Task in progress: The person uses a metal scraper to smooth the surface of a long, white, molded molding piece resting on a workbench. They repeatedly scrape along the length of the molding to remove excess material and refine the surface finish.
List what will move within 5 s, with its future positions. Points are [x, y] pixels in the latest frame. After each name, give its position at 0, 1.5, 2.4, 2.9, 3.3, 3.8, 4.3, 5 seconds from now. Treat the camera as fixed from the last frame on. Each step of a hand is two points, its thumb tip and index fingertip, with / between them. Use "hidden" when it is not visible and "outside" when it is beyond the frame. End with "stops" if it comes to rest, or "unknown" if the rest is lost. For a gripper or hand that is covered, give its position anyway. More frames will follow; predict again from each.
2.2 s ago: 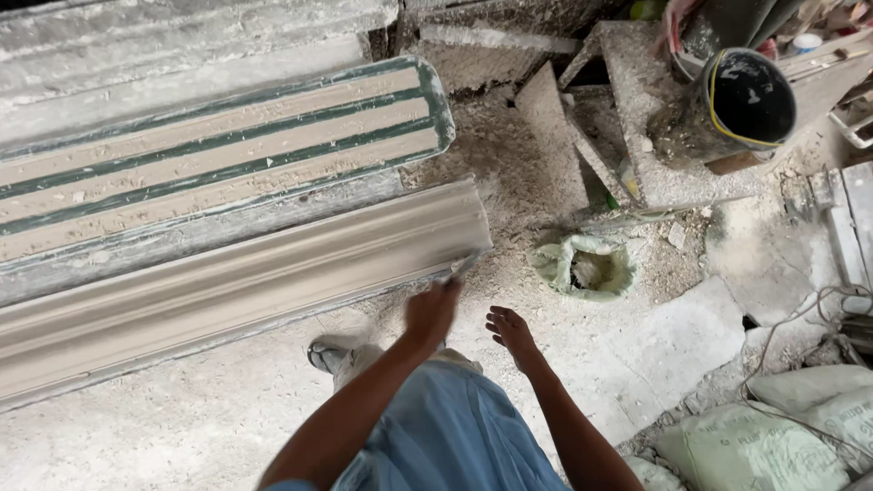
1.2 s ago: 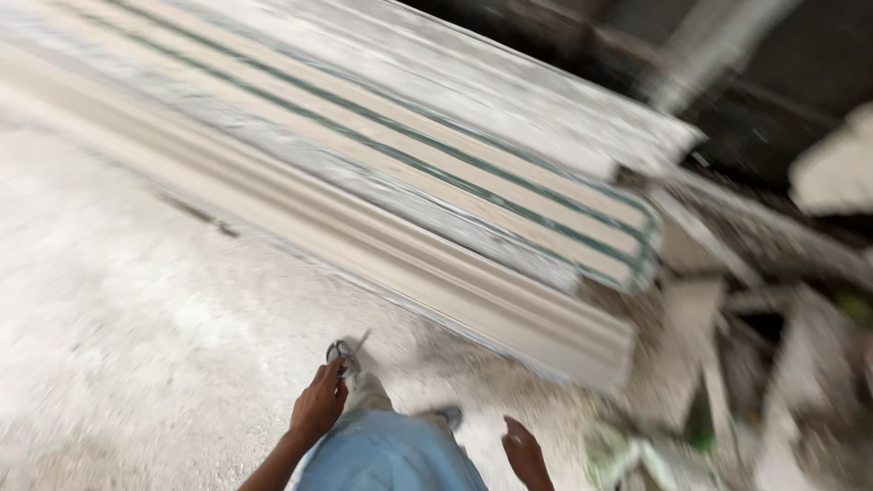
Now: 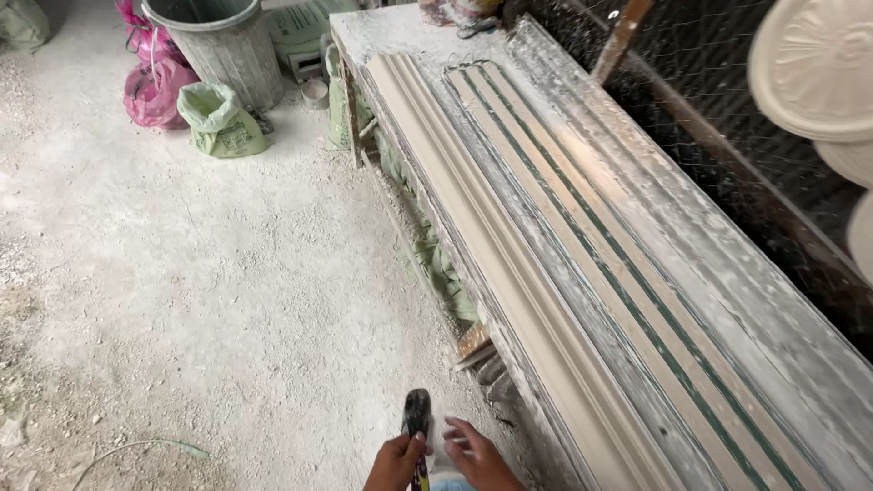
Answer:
metal scraper with dark handle: [417, 434] [436, 149] [403, 96] [365, 125] [374, 121] [373, 123] [371, 126] [377, 129]
left hand: [425, 428]/[430, 447] [426, 160]/[435, 147] [391, 84]/[389, 68] [345, 128]/[352, 124] [356, 125]/[359, 122] [356, 126]/[359, 124] [355, 130]/[366, 125] [365, 133]/[371, 130]
right hand: [442, 438]/[442, 416] [434, 154]/[438, 149] [395, 106]/[410, 104] [379, 104]/[387, 111] [384, 89]/[383, 99] [386, 105]/[386, 101] [389, 102]/[385, 104] [394, 89]/[390, 93]

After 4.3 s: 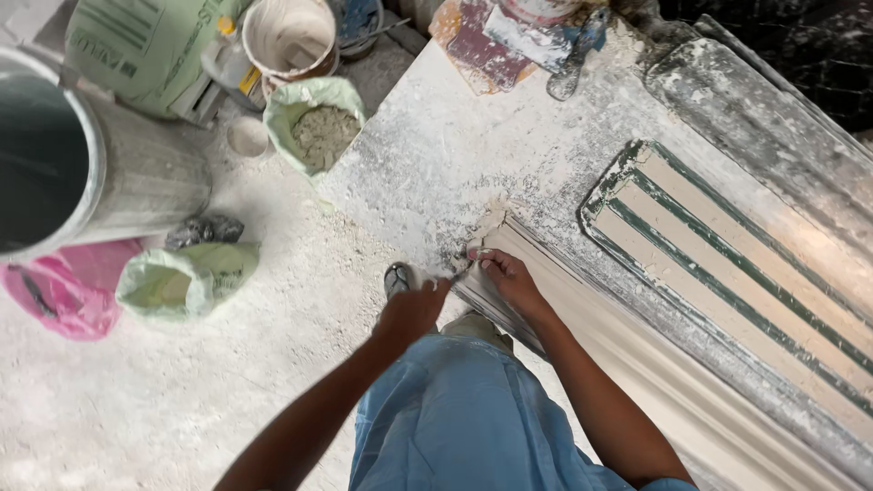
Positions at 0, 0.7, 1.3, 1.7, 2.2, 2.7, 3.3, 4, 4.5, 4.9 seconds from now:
metal scraper with dark handle: [452, 280] [466, 285] [467, 278] [469, 275] [468, 271] [468, 274] [458, 276] [468, 275] [463, 269] [468, 267]
left hand: [436, 302]/[441, 281] [457, 305]/[459, 291] [456, 291]/[457, 282] [459, 295]/[461, 284] [455, 297]/[460, 272] [450, 295]/[457, 274] [451, 295]/[457, 281] [470, 290]/[470, 284] [449, 286]/[451, 265] [458, 284]/[461, 270]
right hand: [475, 255]/[463, 252] [489, 254]/[471, 244] [498, 255]/[478, 242] [496, 260]/[473, 241] [490, 245]/[476, 246] [489, 248]/[493, 261] [494, 259]/[500, 260] [497, 261]/[498, 258] [492, 266]/[500, 263] [498, 253]/[500, 251]

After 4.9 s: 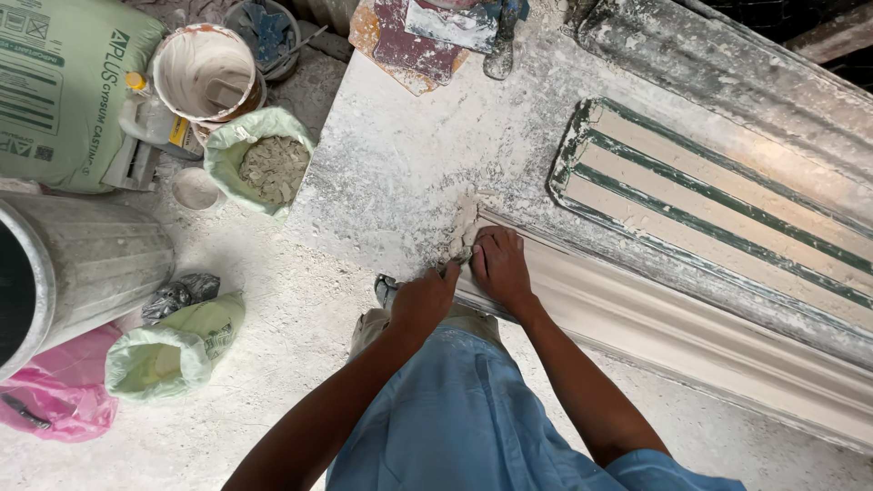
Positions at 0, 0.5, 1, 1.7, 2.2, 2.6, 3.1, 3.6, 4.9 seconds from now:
metal scraper with dark handle: [449, 265] [455, 266] [439, 273] [451, 269] [442, 264] [440, 274] [461, 264] [437, 251] [455, 250]
left hand: [444, 284]/[443, 269] [453, 286]/[450, 273] [444, 278]/[435, 260] [440, 294]/[438, 272] [450, 271]/[442, 262] [446, 278]/[441, 273] [457, 283]/[453, 275] [426, 273]/[422, 252] [449, 262]/[447, 256]
right hand: [474, 245]/[475, 242] [472, 253]/[473, 247] [464, 257]/[476, 258] [466, 265]/[470, 259] [470, 257]/[475, 253] [471, 275]/[471, 263] [473, 267]/[479, 256] [470, 259]/[473, 251] [476, 267]/[476, 262]

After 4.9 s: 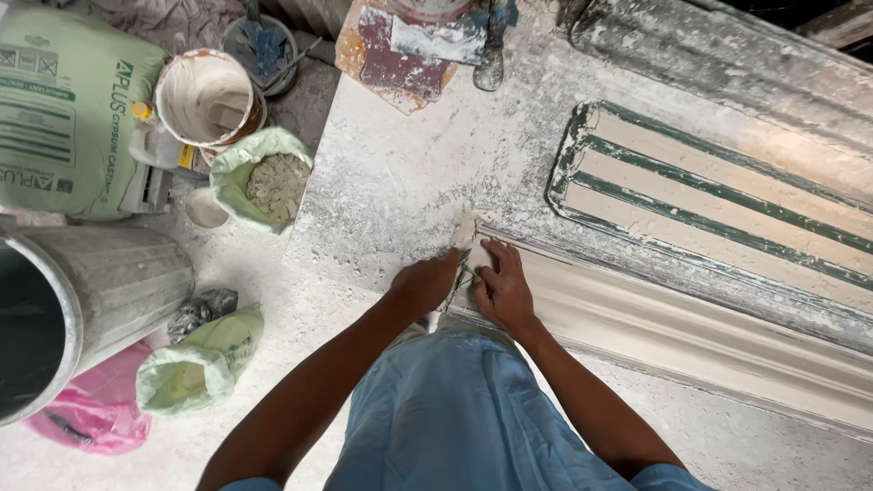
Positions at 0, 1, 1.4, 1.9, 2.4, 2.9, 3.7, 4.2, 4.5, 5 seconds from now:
metal scraper with dark handle: [457, 262] [457, 254] [451, 263] [452, 260] [453, 257] [452, 260] [452, 265] [464, 266] [464, 251] [459, 286]
left hand: [452, 274]/[450, 268] [452, 254]/[449, 244] [447, 284]/[449, 259] [481, 251]/[473, 235] [452, 275]/[450, 264] [469, 249]/[467, 238] [441, 283]/[439, 264] [467, 281]/[465, 267] [450, 264]/[456, 246] [452, 300]/[450, 290]

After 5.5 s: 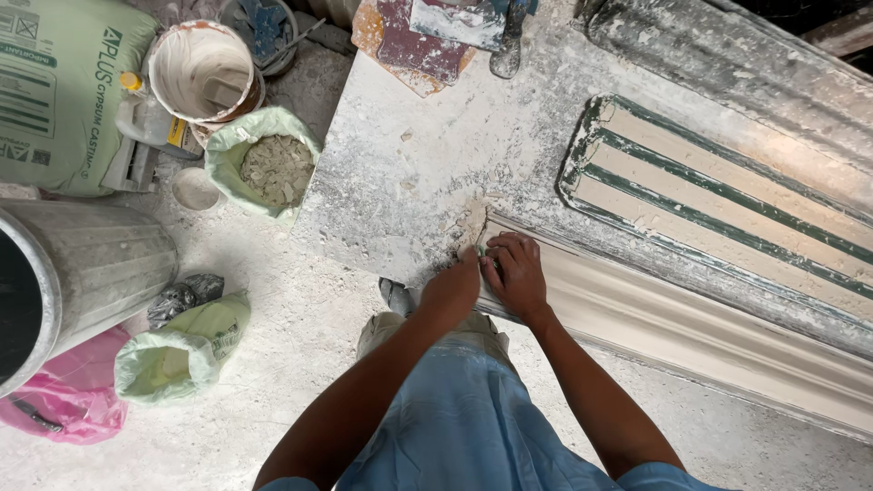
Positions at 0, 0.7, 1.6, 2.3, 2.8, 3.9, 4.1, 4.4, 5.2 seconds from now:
metal scraper with dark handle: [467, 256] [454, 259] [461, 249] [518, 247] [491, 240] [521, 254] [526, 256] [595, 276] [672, 290]
left hand: [470, 272]/[467, 261] [444, 279]/[443, 261] [455, 261]/[454, 254] [511, 261]/[512, 243] [488, 247]/[501, 232] [514, 256]/[535, 245] [518, 259]/[541, 249] [601, 285]/[592, 277] [681, 300]/[678, 283]
right hand: [485, 260]/[490, 256] [472, 261]/[481, 259] [473, 269]/[480, 271] [537, 303]/[534, 302] [621, 314]/[649, 299] [611, 327]/[640, 306] [610, 325]/[641, 304] [630, 324]/[674, 316] [741, 362]/[772, 353]

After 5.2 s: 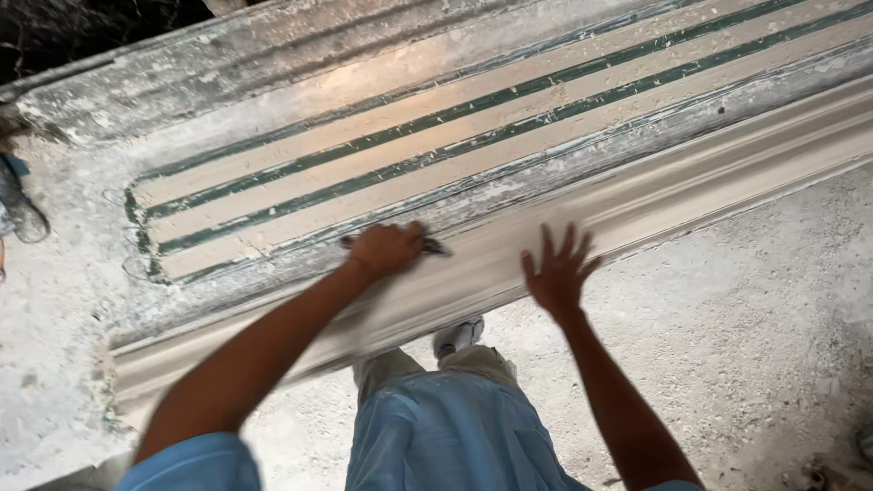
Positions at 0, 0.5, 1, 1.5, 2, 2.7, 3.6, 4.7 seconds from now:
metal scraper with dark handle: [406, 244] [517, 210] [512, 219] [664, 149] [709, 133] [731, 126] [834, 84] outside
left hand: [417, 248]/[411, 233] [537, 208]/[525, 198] [515, 222]/[520, 210] [683, 144]/[670, 139] [721, 131]/[711, 117] [738, 131]/[733, 124] [845, 88]/[835, 80] outside
right hand: [518, 253]/[543, 221] [524, 267]/[542, 233] [599, 238]/[618, 216] [693, 208]/[712, 180] [709, 195]/[725, 166] [832, 150]/[843, 123] outside outside

